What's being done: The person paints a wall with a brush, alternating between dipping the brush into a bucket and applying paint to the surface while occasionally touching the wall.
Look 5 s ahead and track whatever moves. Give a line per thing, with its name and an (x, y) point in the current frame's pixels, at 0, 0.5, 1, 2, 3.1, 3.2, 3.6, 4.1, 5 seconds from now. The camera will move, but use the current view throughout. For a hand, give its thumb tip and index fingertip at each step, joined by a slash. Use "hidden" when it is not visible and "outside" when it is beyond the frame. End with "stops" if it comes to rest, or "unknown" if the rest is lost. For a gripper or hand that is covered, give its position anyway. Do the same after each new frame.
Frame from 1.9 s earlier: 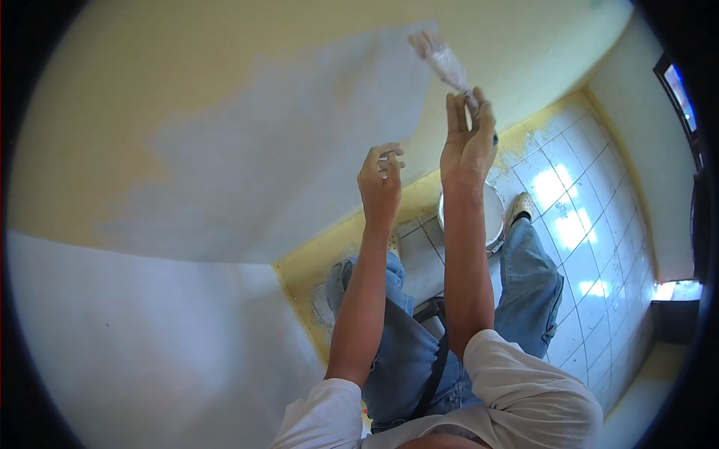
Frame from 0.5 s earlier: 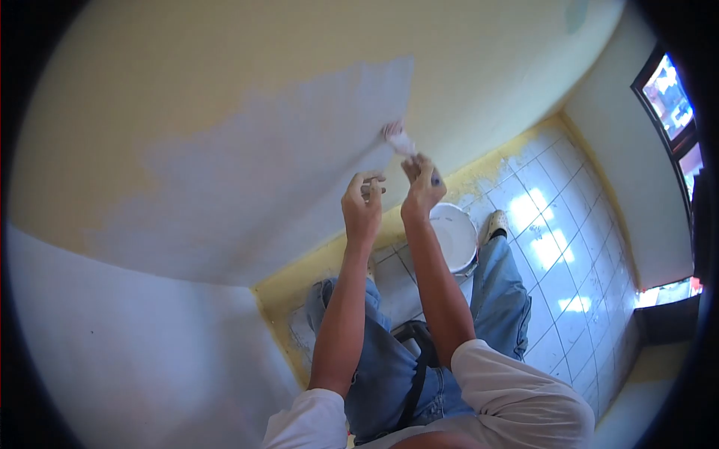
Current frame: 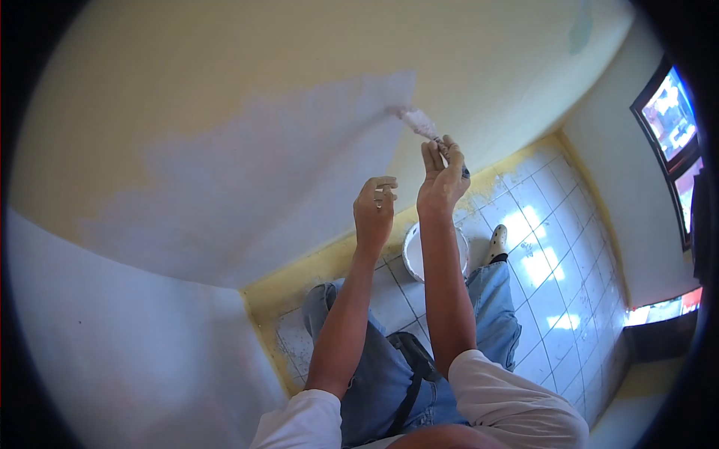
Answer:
paint-covered brush: (427, 130) (431, 216) (451, 252) (453, 258) (374, 233) (377, 230) (373, 231) (377, 226) (451, 251)
left hand: (387, 188)/(391, 182) (395, 191)/(396, 185) (433, 227)/(435, 219) (412, 209)/(413, 206) (377, 233)/(377, 226) (378, 232)/(378, 226) (383, 233)/(383, 226) (390, 230)/(390, 223) (430, 226)/(431, 223)
right hand: (458, 147)/(444, 140) (446, 213)/(442, 215) (452, 248)/(454, 249) (476, 266)/(465, 264) (389, 247)/(380, 244) (394, 248)/(385, 244) (387, 242)/(380, 240) (392, 235)/(387, 233) (462, 246)/(461, 249)

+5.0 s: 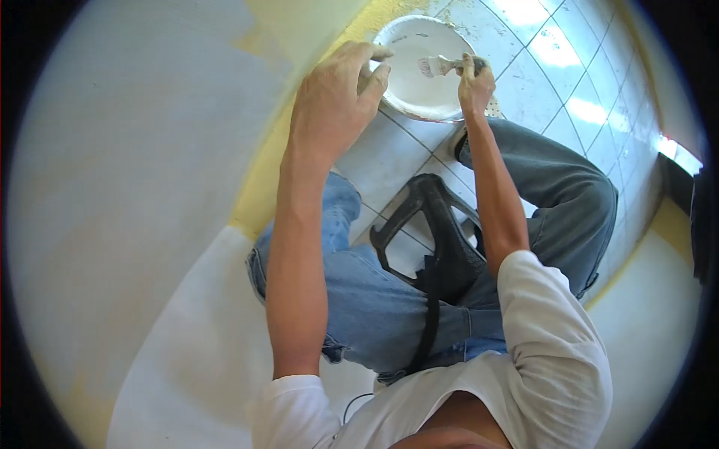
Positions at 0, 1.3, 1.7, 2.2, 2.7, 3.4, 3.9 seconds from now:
paint-covered brush: (448, 66) (374, 69) (315, 75) (302, 54) (290, 33) (305, 74) (296, 58)
left hand: (388, 70)/(388, 58) (283, 94)/(274, 108) (278, 110)/(273, 123) (257, 101)/(256, 119) (239, 95)/(244, 123) (239, 94)/(241, 122) (239, 92)/(240, 116)
right hand: (466, 56)/(465, 61) (423, 85)/(408, 79) (360, 85)/(350, 84) (351, 63)/(340, 62) (359, 47)/(338, 44) (344, 81)/(335, 81) (345, 69)/(334, 66)

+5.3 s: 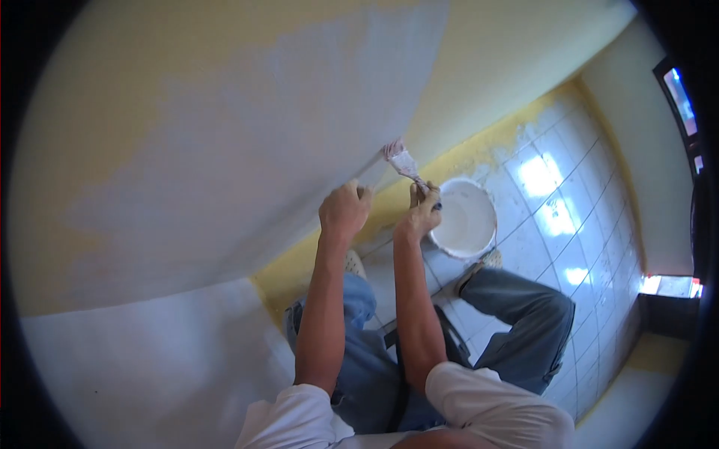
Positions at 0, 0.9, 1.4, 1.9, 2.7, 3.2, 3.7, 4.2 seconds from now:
paint-covered brush: (408, 168) (382, 208) (386, 214) (425, 218) (453, 228) (455, 230) (456, 218) (392, 216)
left hand: (370, 189)/(358, 197) (396, 230)/(383, 231) (396, 227)/(384, 229) (413, 220)/(401, 220) (447, 215)/(440, 213) unknown
right hand: (438, 190)/(430, 184) (396, 217)/(394, 215) (400, 223)/(397, 220) (455, 224)/(447, 221) (453, 213)/(455, 213) (454, 216)/(458, 212) (478, 201)/(470, 206) (409, 233)/(402, 228)

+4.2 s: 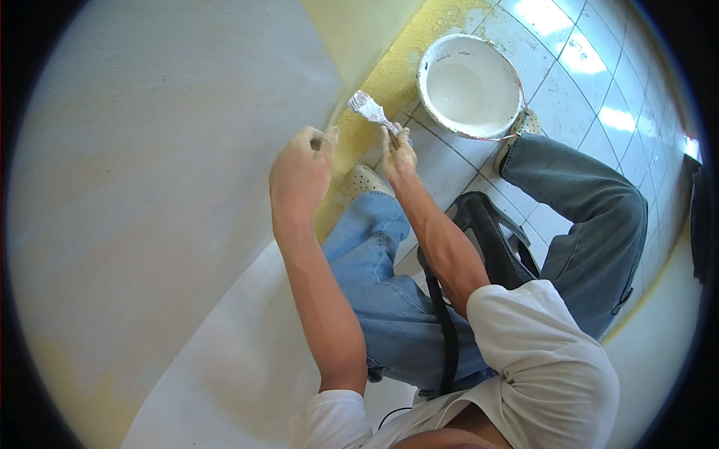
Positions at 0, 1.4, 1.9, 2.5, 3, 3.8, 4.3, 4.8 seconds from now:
paint-covered brush: (375, 114) (373, 114) (358, 88) (383, 47) (354, 76) (331, 29) (315, 57) hidden
left hand: (331, 130)/(321, 147) (358, 134)/(343, 149) (399, 150)/(403, 163) (408, 162)/(413, 163) (417, 186)/(428, 170) (189, 274)/(256, 237) (188, 275)/(253, 227) (187, 270)/(252, 227)
right hand: (407, 128)/(395, 124) (403, 121)/(394, 120) (403, 95)/(387, 94) (437, 77)/(410, 67) (404, 74)/(397, 74) (415, 22)/(391, 21) (404, 51)/(377, 58) unknown

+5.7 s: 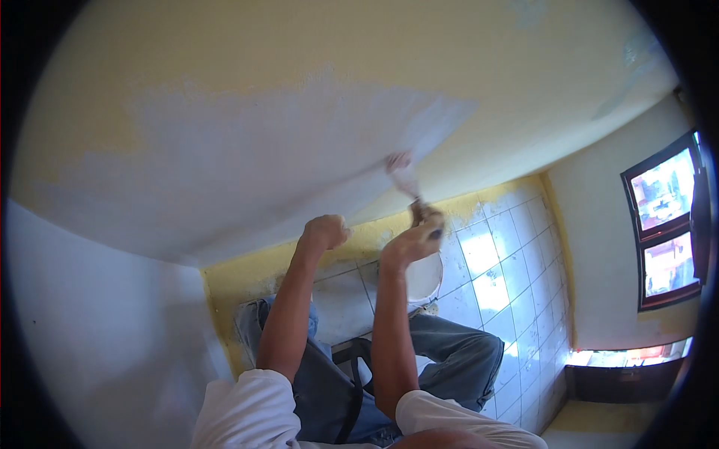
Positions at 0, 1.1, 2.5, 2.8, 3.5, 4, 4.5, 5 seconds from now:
paint-covered brush: (409, 186) (410, 176) (446, 129) (485, 121) (447, 128) (504, 126) (457, 263) (469, 268)
left hand: (352, 231)/(341, 231) (356, 235)/(347, 236) (359, 235)/(350, 236) (360, 232)/(351, 232) (364, 235)/(355, 236) (365, 240)/(357, 238) (384, 269)/(378, 269) (455, 346)/(456, 342)
right hand: (441, 214)/(425, 208) (450, 194)/(432, 191) (505, 133)/(484, 138) (556, 139)/(524, 141) (498, 112)/(483, 132) (563, 195)/(534, 167) (492, 262)/(476, 261) (477, 258)/(472, 253)

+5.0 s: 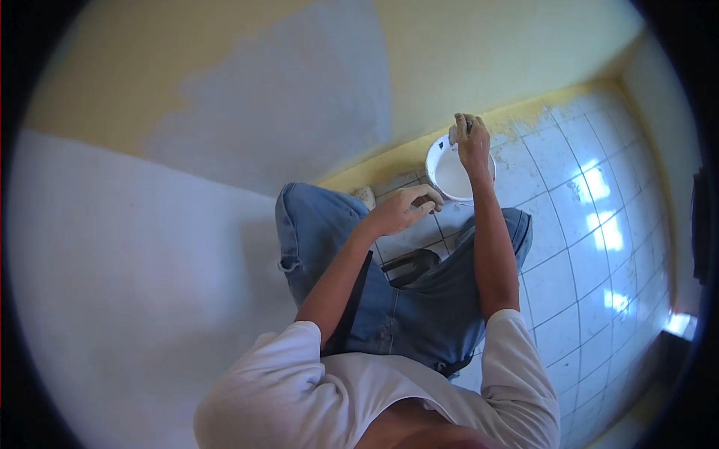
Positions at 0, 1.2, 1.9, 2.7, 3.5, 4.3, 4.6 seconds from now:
paint-covered brush: (460, 130) (392, 151) (393, 141) (456, 128) (469, 127) (489, 133) (489, 132)
left hand: (433, 206)/(439, 204) (327, 193)/(344, 177) (296, 200)/(319, 182) (293, 185)/(323, 164) (303, 187)/(337, 156) (353, 137)/(395, 119) (353, 142)/(390, 124)
right hand: (459, 115)/(460, 116) (384, 137)/(390, 132) (388, 128)/(394, 133) (501, 124)/(483, 124) (517, 128)/(493, 124) (534, 134)/(510, 130) (528, 128)/(502, 128)

